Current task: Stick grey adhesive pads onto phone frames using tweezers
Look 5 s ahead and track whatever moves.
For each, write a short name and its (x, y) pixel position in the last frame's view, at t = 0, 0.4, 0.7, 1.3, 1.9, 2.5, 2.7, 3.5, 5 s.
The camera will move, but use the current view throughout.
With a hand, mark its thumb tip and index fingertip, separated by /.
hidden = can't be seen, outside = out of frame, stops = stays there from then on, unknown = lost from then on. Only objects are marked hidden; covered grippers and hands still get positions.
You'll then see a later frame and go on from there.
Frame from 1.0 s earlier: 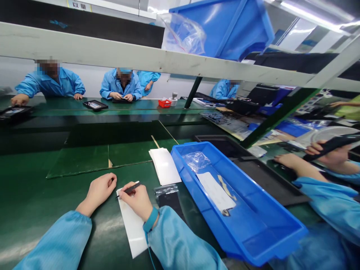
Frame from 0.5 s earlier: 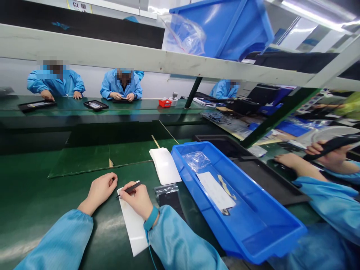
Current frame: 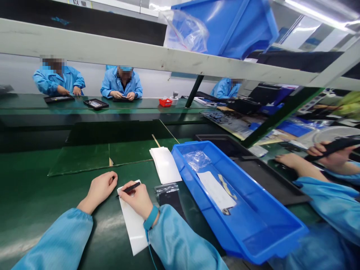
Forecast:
black tweezers: (130, 188) (129, 188) (130, 189) (129, 190) (129, 189) (129, 189) (129, 189) (145, 176) (139, 203)
black tray with phone frame: hidden hidden hidden hidden (129, 138) (129, 138) (129, 138) (96, 166) (83, 257)
left hand: (115, 178)/(116, 180) (115, 179)/(115, 181) (115, 178)/(116, 181) (115, 178)/(116, 181) (115, 178)/(116, 180) (113, 172)/(113, 173) (118, 148)/(114, 148) (77, 155)/(75, 158) (113, 198)/(112, 198)
right hand: (120, 193)/(121, 191) (120, 193)/(120, 192) (119, 194)/(120, 192) (119, 194)/(119, 192) (120, 193)/(120, 191) (119, 193)/(119, 192) (119, 193)/(119, 192) (129, 180)/(131, 177) (127, 210)/(130, 206)

